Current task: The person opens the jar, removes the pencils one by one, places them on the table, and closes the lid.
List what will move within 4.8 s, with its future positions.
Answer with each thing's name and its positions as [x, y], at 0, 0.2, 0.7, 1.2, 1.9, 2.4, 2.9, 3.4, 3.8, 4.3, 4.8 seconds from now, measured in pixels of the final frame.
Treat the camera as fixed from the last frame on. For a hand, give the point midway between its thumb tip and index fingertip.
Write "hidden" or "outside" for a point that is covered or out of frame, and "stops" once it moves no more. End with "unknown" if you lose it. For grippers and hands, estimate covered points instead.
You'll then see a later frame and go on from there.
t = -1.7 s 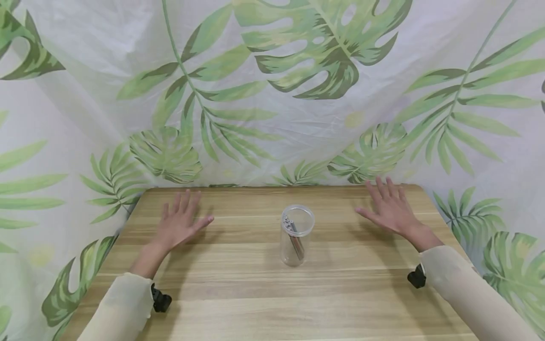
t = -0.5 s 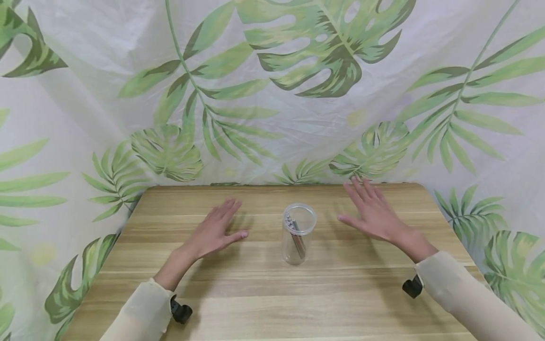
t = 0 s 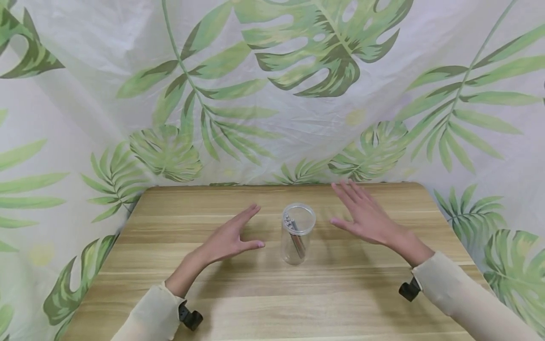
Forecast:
left hand: [252, 224] [258, 226] [268, 230] [277, 234] [282, 236] stops
right hand: [321, 201] [318, 202] [311, 206] [302, 211] [294, 217] stops

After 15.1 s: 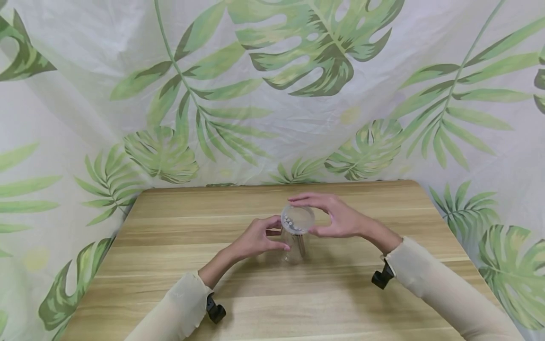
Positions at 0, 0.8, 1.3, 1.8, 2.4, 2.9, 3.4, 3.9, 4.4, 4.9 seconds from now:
clear round plastic lid: [298, 218] [298, 219] [298, 218] [299, 217] [307, 212] [327, 209] [336, 215] [336, 238] [327, 264] [322, 277]
right hand: [288, 216] [287, 220] [287, 219] [288, 217] [297, 213] [316, 210] [327, 216] [325, 239] [318, 262] [311, 276]

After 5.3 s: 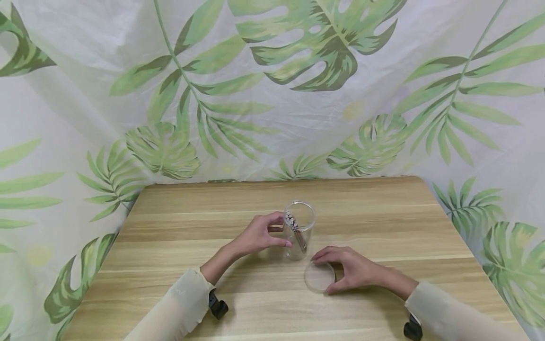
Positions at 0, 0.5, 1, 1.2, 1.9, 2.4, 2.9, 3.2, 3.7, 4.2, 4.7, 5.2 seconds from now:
right hand: [309, 275] [307, 279] [309, 264] [313, 254] [319, 228] [317, 215] [309, 210] [303, 209] [292, 212] [286, 216] stops

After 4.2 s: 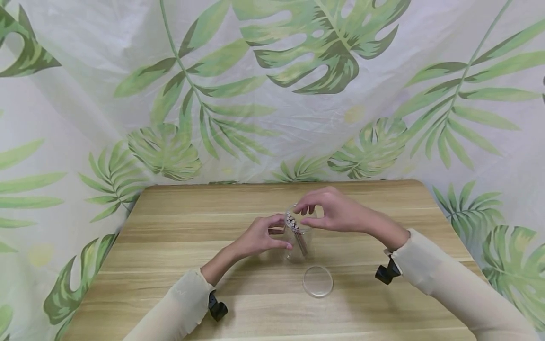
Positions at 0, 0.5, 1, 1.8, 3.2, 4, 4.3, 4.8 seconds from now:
yellow-brown pencil: hidden hidden hidden hidden [301, 228] [302, 227] [302, 222] [306, 215]
right hand: [288, 217] [285, 219] [284, 218] [283, 220] [287, 215] [291, 213] [293, 206] [300, 191]

